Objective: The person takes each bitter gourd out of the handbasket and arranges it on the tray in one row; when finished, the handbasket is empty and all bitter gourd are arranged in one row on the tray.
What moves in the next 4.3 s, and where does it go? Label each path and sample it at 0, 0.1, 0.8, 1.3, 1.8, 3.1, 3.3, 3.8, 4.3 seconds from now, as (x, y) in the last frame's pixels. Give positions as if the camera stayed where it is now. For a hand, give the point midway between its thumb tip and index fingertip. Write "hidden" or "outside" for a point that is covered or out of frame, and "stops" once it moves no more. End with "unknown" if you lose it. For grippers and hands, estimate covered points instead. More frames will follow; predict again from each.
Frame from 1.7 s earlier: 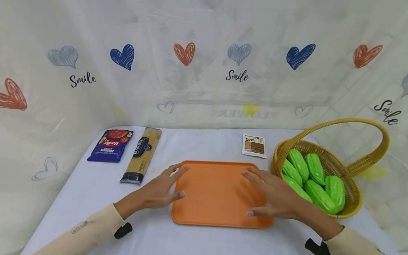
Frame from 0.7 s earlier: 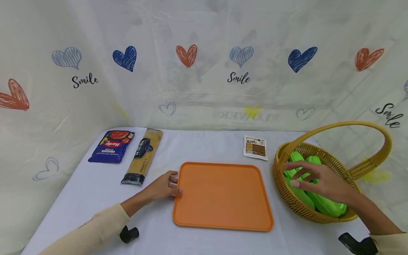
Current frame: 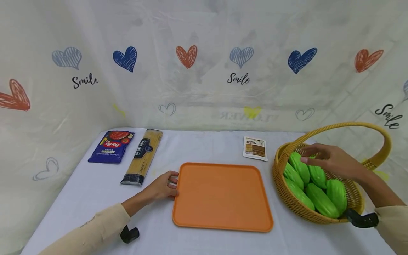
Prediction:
green bitter gourd: (300, 167) (300, 167) (300, 167) (302, 168) (302, 168) (309, 163) (309, 165) (307, 169) (309, 173)
right hand: (308, 155) (309, 154) (305, 153) (300, 155) (297, 156) (306, 152) (305, 153) (303, 155) (306, 160)

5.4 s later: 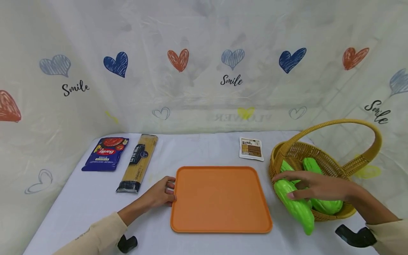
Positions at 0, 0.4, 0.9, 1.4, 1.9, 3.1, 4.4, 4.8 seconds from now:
green bitter gourd: (295, 205) (274, 198) (249, 194) (232, 192) (216, 186) (194, 183) (189, 185) (189, 185)
right hand: (287, 187) (268, 182) (246, 178) (229, 178) (215, 172) (195, 171) (197, 169) (204, 165)

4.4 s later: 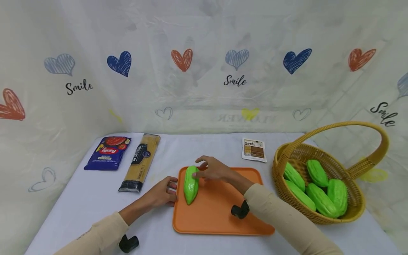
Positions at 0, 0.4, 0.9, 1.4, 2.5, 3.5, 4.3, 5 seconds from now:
right hand: (199, 169) (207, 166) (221, 171) (243, 179) (306, 179) (302, 157) (292, 165) (288, 167)

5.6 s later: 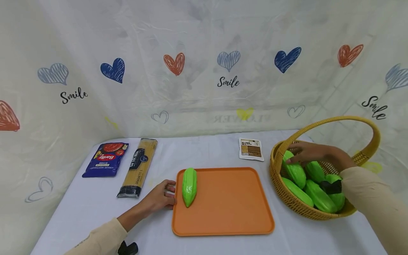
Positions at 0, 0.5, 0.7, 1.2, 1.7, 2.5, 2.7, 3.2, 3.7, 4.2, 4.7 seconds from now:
green bitter gourd: (295, 169) (300, 168) (301, 169) (306, 174) (308, 185) (294, 201) (288, 200) (270, 198) (254, 197) (240, 195) (231, 191)
right hand: (292, 154) (296, 155) (298, 155) (302, 158) (304, 168) (287, 183) (281, 182) (265, 181) (252, 181) (240, 180) (231, 178)

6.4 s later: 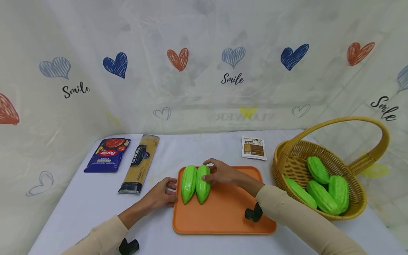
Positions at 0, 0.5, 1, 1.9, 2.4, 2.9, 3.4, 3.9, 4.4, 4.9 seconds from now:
right hand: (208, 171) (206, 171) (208, 169) (224, 168) (245, 174) (271, 177) (297, 177) (313, 156) (315, 150) (309, 154)

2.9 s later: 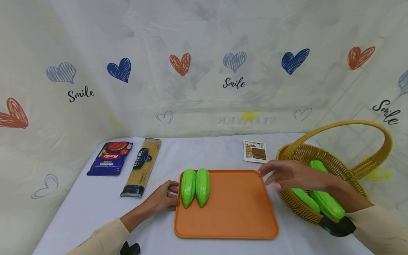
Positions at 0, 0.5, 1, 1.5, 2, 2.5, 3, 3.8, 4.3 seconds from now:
green bitter gourd: (319, 168) (319, 168) (319, 168) (319, 168) (321, 176) (316, 173) (313, 172) stops
right hand: (273, 180) (299, 181) (315, 159) (317, 154) (312, 157) stops

